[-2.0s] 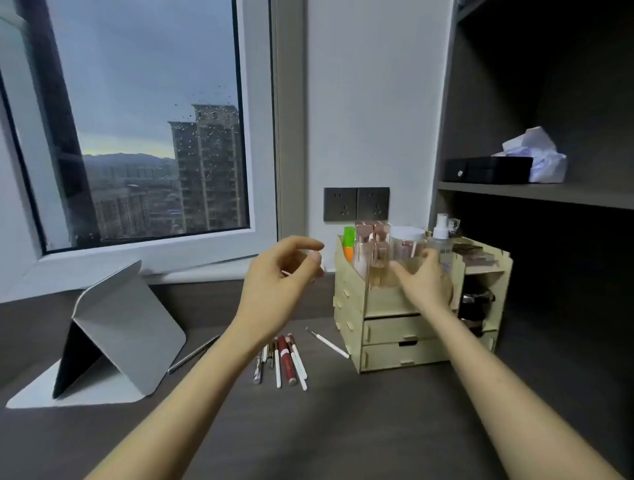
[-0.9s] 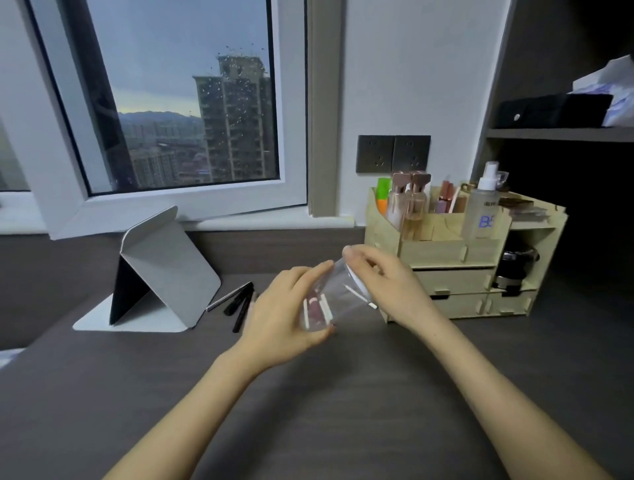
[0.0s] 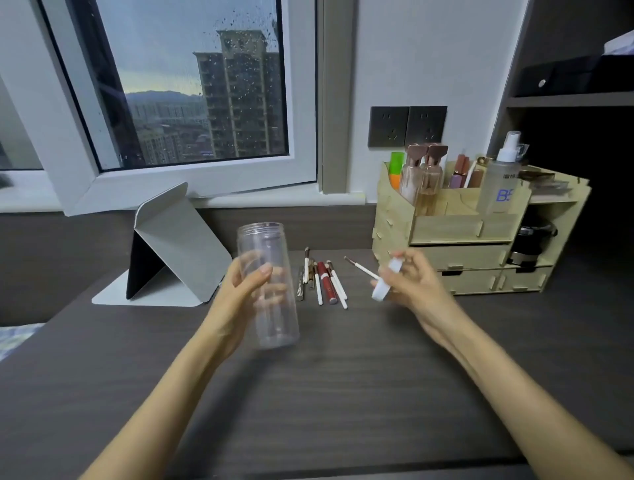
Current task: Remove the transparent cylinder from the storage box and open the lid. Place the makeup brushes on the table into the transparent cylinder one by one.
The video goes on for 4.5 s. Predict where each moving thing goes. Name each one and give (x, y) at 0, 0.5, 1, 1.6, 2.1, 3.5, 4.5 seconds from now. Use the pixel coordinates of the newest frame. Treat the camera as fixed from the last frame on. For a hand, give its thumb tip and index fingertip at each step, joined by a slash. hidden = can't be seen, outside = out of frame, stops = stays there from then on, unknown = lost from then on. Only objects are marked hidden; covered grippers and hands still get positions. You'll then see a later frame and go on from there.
transparent plastic cylinder: (268, 285) (241, 277) (243, 273) (271, 282) (276, 286) (274, 285) (271, 282)
white round lid: (386, 279) (358, 324) (325, 310) stops
white makeup brush with rose-gold ferrule: (363, 268) (363, 268) (347, 260) (326, 237) (303, 264) hidden hidden
white makeup brush with rose-gold ferrule: (338, 282) (338, 282) (338, 282) (338, 282) hidden (306, 268) hidden
white makeup brush with rose-gold ferrule: (338, 290) (338, 290) (338, 290) (338, 290) (338, 290) (338, 290) (351, 283)
left hand: (278, 269)/(270, 253) (265, 276)/(223, 251) (264, 282)/(223, 252) (282, 296)/(252, 259) (284, 301)/(261, 263) (280, 298)/(258, 260) (275, 297)/(254, 259)
right hand: (376, 269)/(388, 257) (357, 325)/(367, 314) (361, 267)/(359, 260) (327, 231)/(359, 192) (309, 264)/(325, 223) (309, 260)/(305, 263) (350, 273)/(354, 271)

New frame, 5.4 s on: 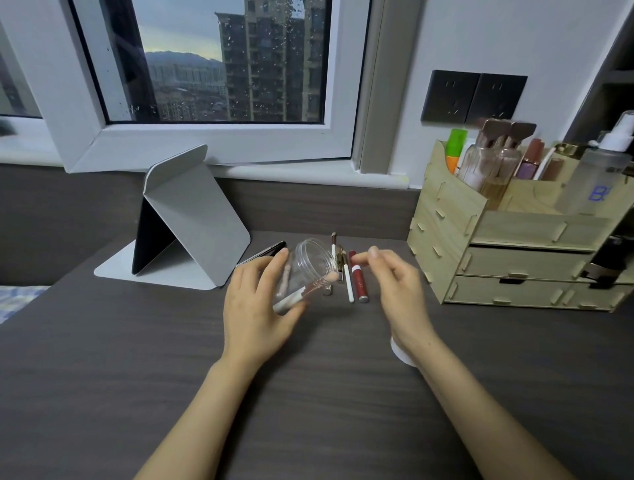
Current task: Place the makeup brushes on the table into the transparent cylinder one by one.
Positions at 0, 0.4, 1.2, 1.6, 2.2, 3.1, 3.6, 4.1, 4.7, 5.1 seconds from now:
transparent plastic cylinder: (299, 275) (266, 260) (300, 274) (298, 274) (263, 260) (283, 266) (302, 280) (298, 275) (302, 275) (300, 281)
white makeup brush with rose-gold ferrule: (348, 278) (345, 269) (383, 238) (309, 286) hidden hidden hidden hidden hidden hidden
white makeup brush with dark tip: (334, 247) (334, 247) (334, 247) (334, 247) (330, 255) (352, 211) (314, 289) hidden hidden hidden
red makeup tube: (358, 277) (358, 277) (358, 277) (358, 277) (358, 277) (358, 277) (358, 277) (358, 276) (394, 241) (318, 260)
left hand: (301, 292)/(283, 246) (280, 274)/(244, 237) (303, 293)/(282, 246) (301, 292)/(281, 246) (271, 275)/(237, 239) (287, 287)/(261, 241) (301, 298)/(290, 252) (293, 290)/(282, 246) (292, 293)/(283, 247) (297, 300)/(287, 251)
right hand: (366, 249)/(349, 259) (346, 273)/(354, 268) (348, 241)/(348, 250) (317, 251)/(318, 253) (328, 233)/(342, 231) (373, 199)/(363, 211) (325, 282)/(317, 285) (363, 264)/(375, 262) (394, 236)/(399, 227) (321, 259)/(334, 253)

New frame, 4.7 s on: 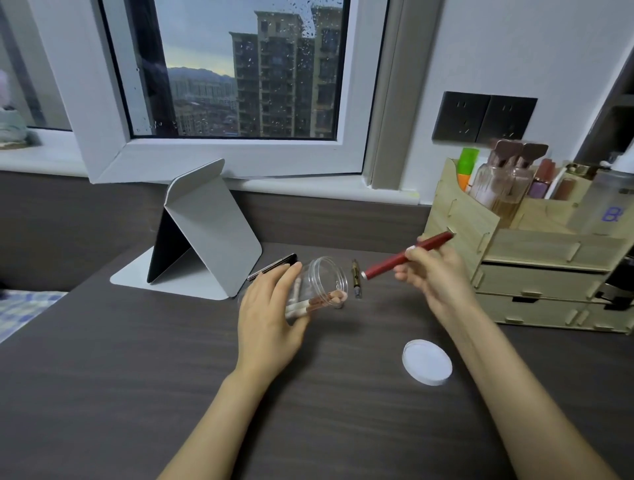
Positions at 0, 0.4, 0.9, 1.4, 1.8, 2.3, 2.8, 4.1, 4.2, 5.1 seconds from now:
transparent plastic cylinder: (315, 288) (313, 294) (294, 280) (287, 279) (299, 285) (301, 288) (294, 281) (289, 283) (280, 276) (267, 272)
red makeup tube: (407, 256) (335, 274) (293, 286) (288, 281) (299, 289) (303, 291) (296, 282) (302, 275) (292, 266) (277, 262)
silver makeup tube: (338, 289) (338, 289) (338, 289) (335, 286) (343, 255) (298, 293) hidden hidden hidden hidden
gold and black makeup pencil: (357, 279) (357, 279) (357, 279) (357, 279) (357, 279) (356, 278) (356, 277) (286, 292) hidden hidden
pale pink makeup pen: (291, 302) (291, 302) (291, 302) (291, 302) (291, 302) (291, 302) (291, 302) (291, 302) (291, 302) (350, 246)
left hand: (304, 306)/(298, 260) (309, 313)/(301, 264) (296, 308)/(278, 259) (292, 305)/(271, 256) (300, 307)/(286, 260) (300, 311)/(288, 263) (296, 306)/(278, 258) (291, 303)/(272, 258) (279, 298)/(258, 255) (273, 298)/(243, 253)
right hand: (406, 251)/(411, 243) (335, 272)/(347, 267) (372, 267)/(365, 274) (335, 273)/(344, 266) (357, 244)/(367, 232) (354, 264)/(332, 272) (345, 265)/(362, 271) (351, 245)/(334, 248) (345, 257)/(335, 266) (358, 244)/(359, 246)

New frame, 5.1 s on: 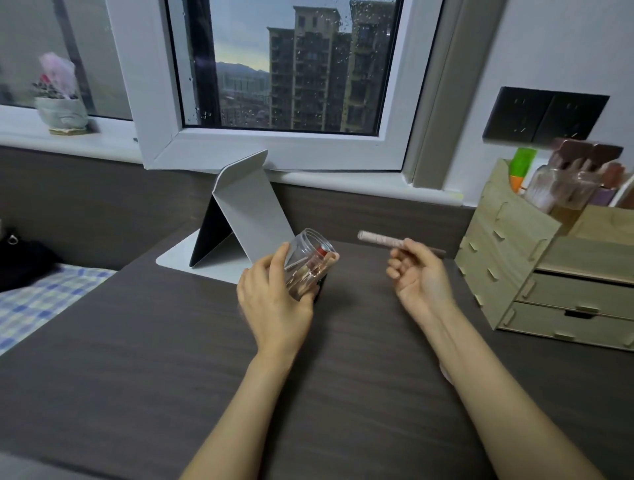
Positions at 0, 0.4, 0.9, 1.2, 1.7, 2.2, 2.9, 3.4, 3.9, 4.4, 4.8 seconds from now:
transparent plastic cylinder: (306, 264) (331, 280) (287, 259) (274, 258) (303, 263) (330, 279) (261, 257) (278, 259) (345, 291) (301, 264) (273, 260)
red makeup tube: (319, 255) (310, 250) (297, 243) (284, 239) (315, 250) (296, 245) (269, 236) (288, 241) (299, 245) (311, 249) (283, 242)
pale pink makeup pen: (398, 243) (347, 272) (284, 264) (271, 261) (299, 267) (282, 263) (259, 259) (275, 262) (286, 266) (297, 269) (271, 263)
slim black makeup pencil: hidden hidden (319, 282) (325, 279) (399, 243) (347, 259) (262, 233) (282, 236) hidden hidden hidden
thick black makeup tube: hidden hidden (315, 266) (315, 266) hidden hidden (313, 270) (346, 255) (379, 267) (292, 263) (264, 264)
thin gray makeup pencil: hidden hidden (323, 251) (323, 251) (323, 251) (323, 251) (323, 251) (323, 251) (323, 251) (323, 251) (314, 270)
left hand: (310, 291)/(285, 244) (329, 300)/(319, 252) (303, 275)/(262, 238) (295, 273)/(250, 240) (313, 287)/(281, 243) (336, 302)/(317, 253) (285, 269)/(234, 242) (298, 275)/(255, 242) (343, 305)/(333, 260) (308, 286)/(278, 247) (291, 277)/(250, 244)
right hand: (400, 242)/(402, 245) (344, 253)/(333, 264) (328, 257)/(328, 264) (326, 271)/(341, 264) (399, 237)/(401, 240) (350, 245)/(345, 250) (325, 278)/(309, 259) (348, 260)/(351, 252) (365, 271)/(374, 262) (353, 260)/(346, 264) (332, 284)/(332, 278)

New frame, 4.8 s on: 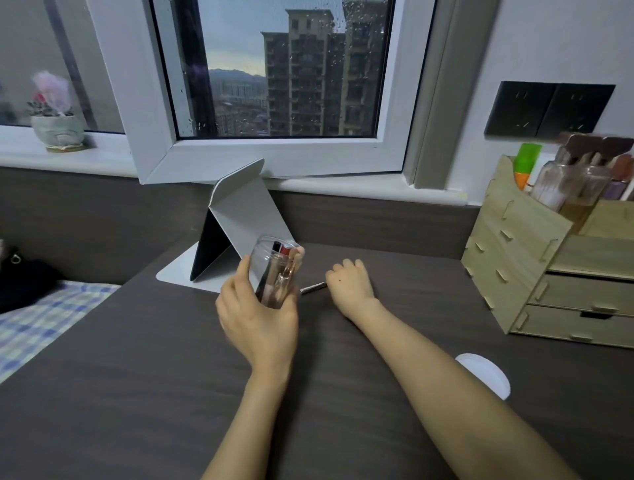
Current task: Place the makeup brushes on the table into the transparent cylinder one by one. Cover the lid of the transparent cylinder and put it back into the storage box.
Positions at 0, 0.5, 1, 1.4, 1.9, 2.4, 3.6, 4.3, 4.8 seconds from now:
transparent plastic cylinder: (274, 272) (317, 279) (354, 304) (354, 296) (387, 296) (417, 356) (411, 359) (612, 234) outside
white round lid: (484, 376) (484, 376) (484, 376) (491, 389) (562, 313) (592, 331) (615, 381) outside outside
red makeup tube: (283, 253) (331, 265) (353, 278) (371, 288) hidden hidden hidden hidden hidden
pale pink makeup pen: (271, 277) (314, 285) hidden hidden hidden hidden hidden hidden hidden
thick black makeup tube: (265, 277) (306, 280) hidden hidden hidden hidden hidden hidden hidden
thin gray makeup pencil: (316, 287) (402, 275) hidden hidden hidden hidden hidden hidden hidden
left hand: (294, 289)/(249, 257) (327, 302)/(296, 257) (356, 321)/(344, 271) (362, 323)/(336, 267) (407, 336)/(373, 264) (469, 364)/(429, 281) (463, 392)/(441, 303) (586, 284)/(572, 188) (600, 224)/(629, 177)
right hand: (337, 292)/(337, 285) (399, 257)/(386, 252) (369, 283)/(380, 277) (440, 367)/(442, 326) (530, 291)/(503, 263) (505, 296)/(480, 280) (458, 315)/(430, 277) outside outside

